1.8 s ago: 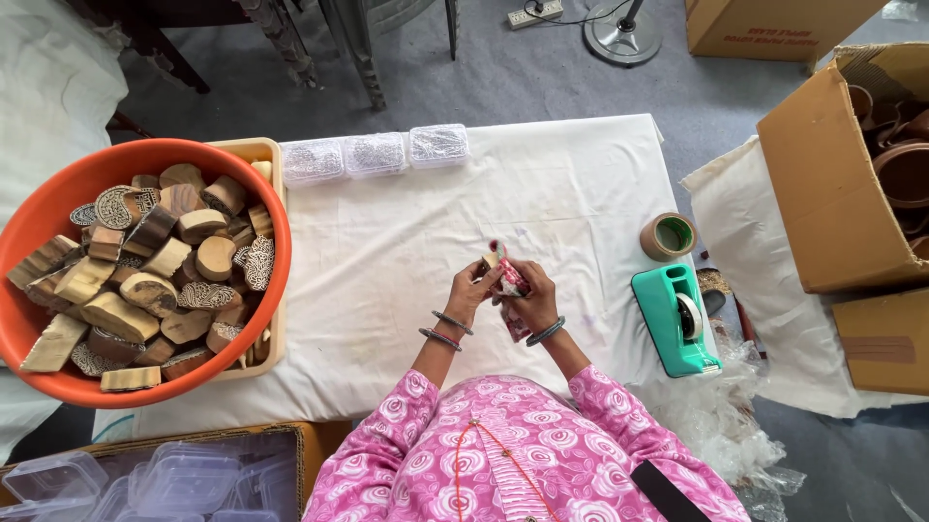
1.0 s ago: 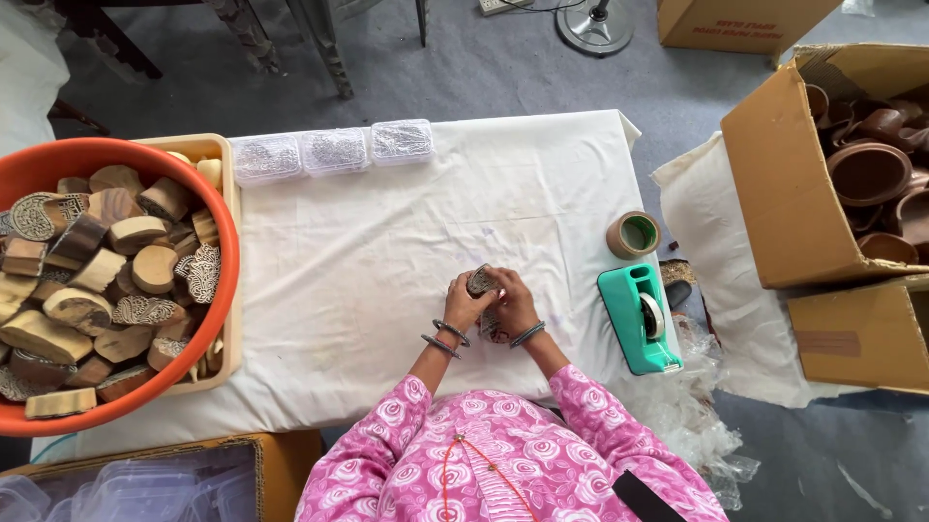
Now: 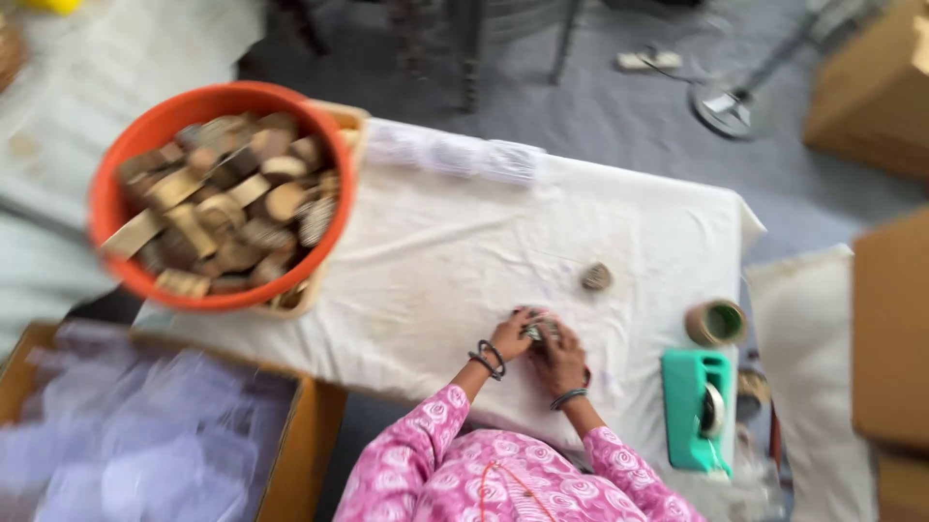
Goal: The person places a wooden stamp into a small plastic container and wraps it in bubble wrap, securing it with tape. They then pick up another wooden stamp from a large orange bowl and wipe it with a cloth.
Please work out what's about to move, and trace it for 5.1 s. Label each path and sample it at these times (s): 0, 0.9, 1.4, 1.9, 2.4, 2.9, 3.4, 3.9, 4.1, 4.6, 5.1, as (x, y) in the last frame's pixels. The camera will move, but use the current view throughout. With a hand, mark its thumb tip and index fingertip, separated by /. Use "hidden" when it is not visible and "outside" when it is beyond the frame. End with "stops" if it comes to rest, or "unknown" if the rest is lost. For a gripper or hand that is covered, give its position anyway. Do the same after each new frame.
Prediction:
elongated carved wooden stamp: (269, 236) (269, 236) (248, 253) (435, 292) (459, 292) (481, 291) (502, 291) (517, 277) (511, 277) (527, 294) (537, 296)
red and green patterned cloth: (540, 334) (552, 325) (550, 324) (526, 305) (497, 311) (517, 301) (539, 320) (534, 299) (536, 311) (559, 299) (604, 289)
left hand: (531, 332)/(532, 307) (260, 278)/(230, 257) (255, 263)/(225, 253) (421, 285)/(428, 269) (488, 282)/(504, 276) (506, 279)/(523, 272) (496, 267)/(513, 266) (509, 269)/(525, 259) (501, 267)/(517, 261) (517, 287)/(514, 284) (518, 297)/(527, 292)
right hand: (531, 357)/(536, 327) (549, 329)/(565, 314) (550, 321)/(569, 305) (551, 293)/(555, 277) (500, 317)/(505, 293) (518, 305)/(527, 283) (550, 321)/(550, 304) (535, 292)/(534, 286) (531, 315)/(538, 301) (557, 289)/(561, 284) (619, 277)/(627, 268)

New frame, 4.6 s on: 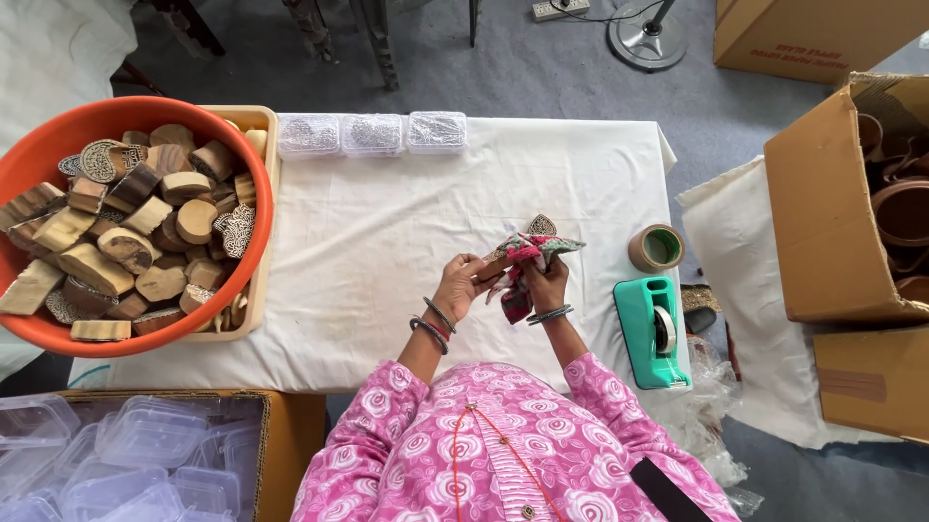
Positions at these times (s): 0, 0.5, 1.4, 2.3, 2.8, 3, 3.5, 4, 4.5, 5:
elongated carved wooden stamp: (493, 265) (504, 265) (490, 249) (484, 247) (479, 248) (476, 250) (474, 253) (485, 259) (493, 250) (486, 246)
red and green patterned cloth: (525, 265) (567, 249) (513, 267) (507, 272) (502, 271) (502, 273) (506, 273) (513, 268) (521, 259) (511, 266)
right hand: (522, 256)/(525, 250) (579, 235)/(586, 225) (518, 276)/(512, 258) (516, 264)/(512, 252) (501, 270)/(501, 256) (498, 275)/(497, 266) (505, 275)/(501, 259) (492, 278)/(501, 260) (508, 268)/(511, 256) (513, 277)/(508, 256)

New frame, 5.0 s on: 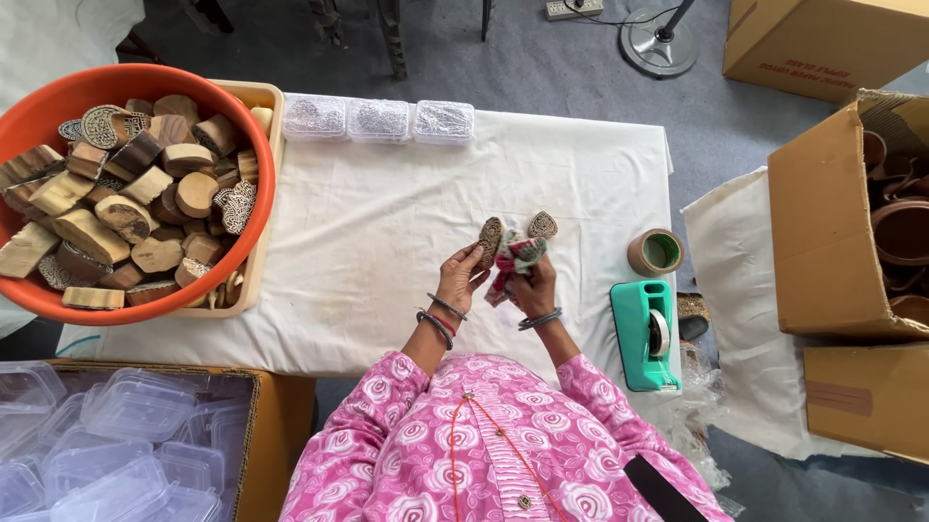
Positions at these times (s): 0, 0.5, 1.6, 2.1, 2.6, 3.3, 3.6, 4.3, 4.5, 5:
elongated carved wooden stamp: (489, 241) (494, 252) (487, 250) (487, 253) (502, 260) (489, 246) (498, 250) (507, 258) (503, 263) (487, 274)
red and green patterned cloth: (514, 262) (521, 262) (504, 264) (544, 268) (525, 253) (511, 275) (521, 276) (540, 269) (562, 265) (508, 271)
left hand: (481, 250)/(483, 244) (484, 258)/(487, 247) (492, 271)/(491, 229) (476, 255)/(475, 243) (501, 271)/(505, 259) (492, 259)/(479, 233) (494, 266)/(490, 238) (502, 274)/(494, 252) (499, 277)/(489, 259) (490, 282)/(486, 265)
right hand: (514, 273)/(511, 252) (528, 253)/(527, 239) (505, 277)/(496, 262) (550, 264)/(544, 245) (516, 245)/(512, 239) (492, 278)/(504, 261) (520, 264)/(523, 251) (550, 258)/(560, 243) (586, 248)/(595, 235) (503, 266)/(512, 259)

